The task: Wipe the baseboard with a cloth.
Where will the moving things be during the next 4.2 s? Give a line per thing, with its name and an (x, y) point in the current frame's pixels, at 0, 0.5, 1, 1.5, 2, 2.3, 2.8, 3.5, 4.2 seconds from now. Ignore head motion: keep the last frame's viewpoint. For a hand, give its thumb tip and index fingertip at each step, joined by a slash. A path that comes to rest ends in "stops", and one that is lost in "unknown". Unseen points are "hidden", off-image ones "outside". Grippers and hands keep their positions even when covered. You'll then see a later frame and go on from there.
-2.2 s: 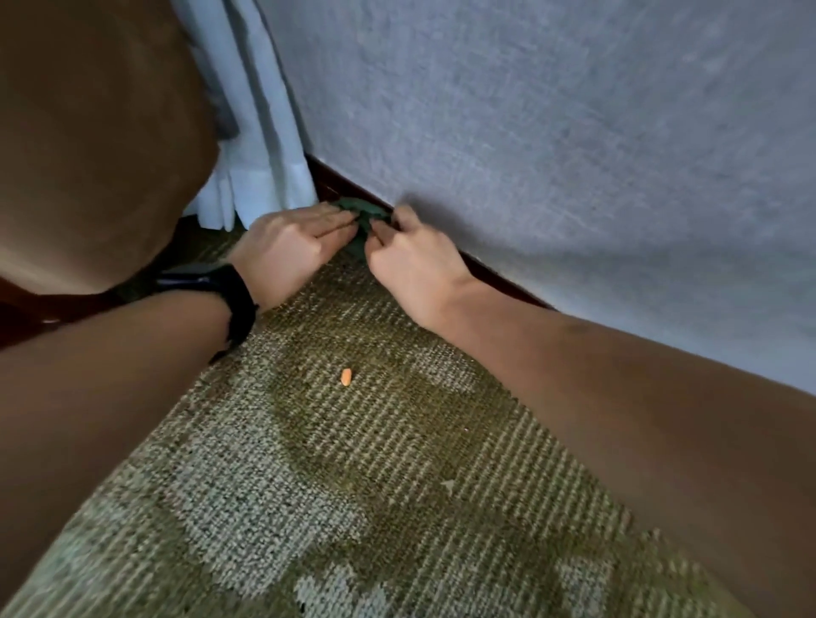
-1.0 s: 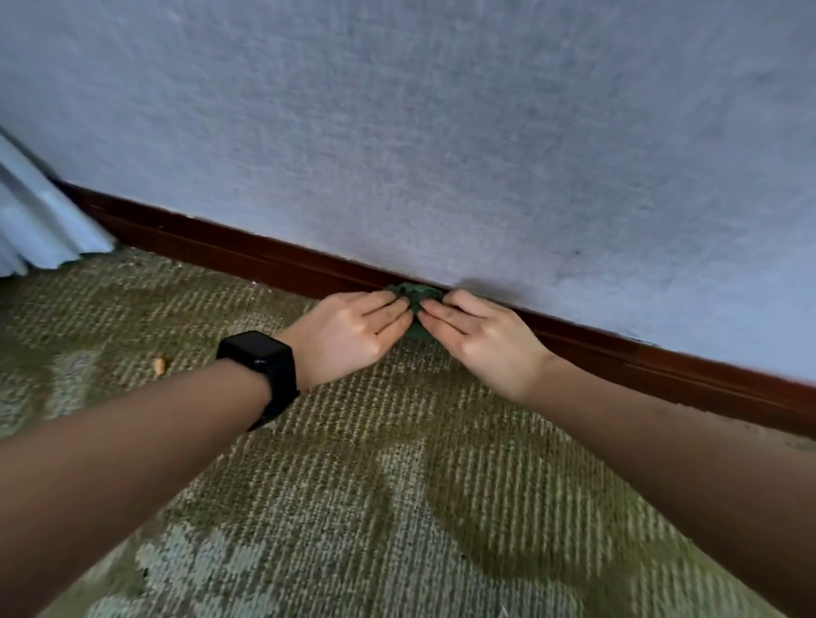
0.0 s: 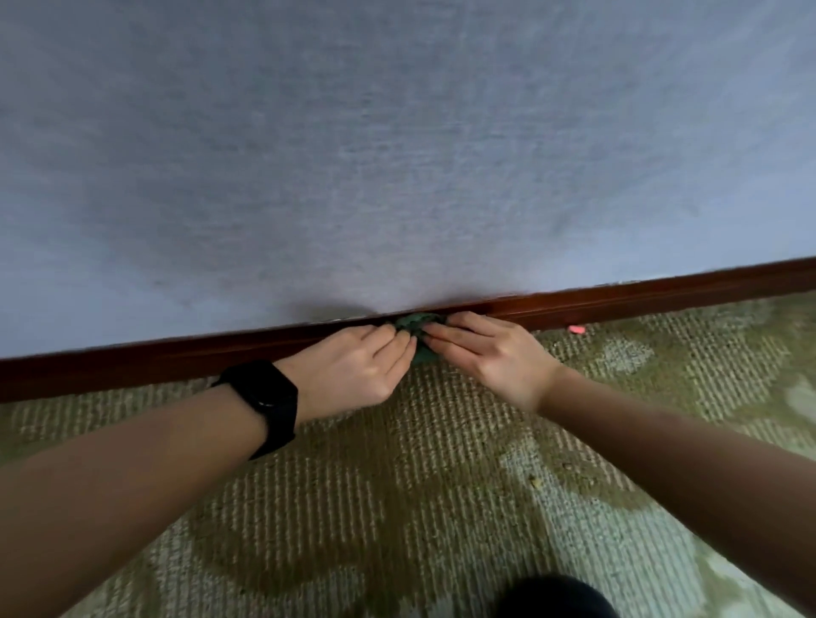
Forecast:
green cloth: (420, 330) (518, 319) (460, 322) (568, 310) (579, 302) (628, 297) (697, 300) (665, 304) (728, 294)
left hand: (391, 355)/(404, 349) (497, 340)/(488, 347) (446, 339)/(443, 337) (550, 324)/(542, 328) (563, 324)/(552, 324) (597, 354)/(613, 310) (649, 357)/(711, 296) (641, 349)/(640, 298) (647, 371)/(634, 308)
right hand: (448, 348)/(432, 341) (543, 336)/(523, 330) (493, 343)/(473, 338) (598, 328)/(573, 324) (593, 327)/(579, 325) (626, 317)/(633, 301) (697, 318)/(693, 304) (659, 296)/(681, 296) (722, 290)/(745, 288)

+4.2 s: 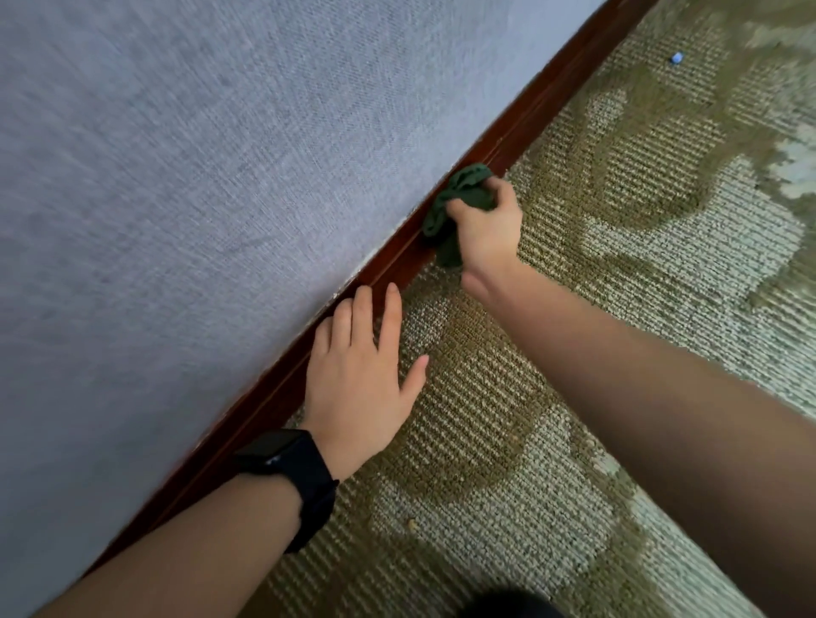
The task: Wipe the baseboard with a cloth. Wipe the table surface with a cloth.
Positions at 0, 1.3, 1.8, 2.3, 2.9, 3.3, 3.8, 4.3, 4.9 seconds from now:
green cloth: (459, 204) (480, 176) (396, 276) (506, 142) (462, 196) (453, 216) hidden hidden hidden
left hand: (419, 357)/(377, 296) (446, 241)/(464, 190) (347, 347)/(346, 330) (485, 202)/(500, 151) (455, 264)/(458, 214) (435, 306)/(447, 233) unknown
right hand: (447, 208)/(472, 184) (457, 195)/(483, 176) (373, 290)/(386, 265) (488, 165)/(501, 143) (447, 220)/(455, 196) (453, 237)/(446, 209) unknown

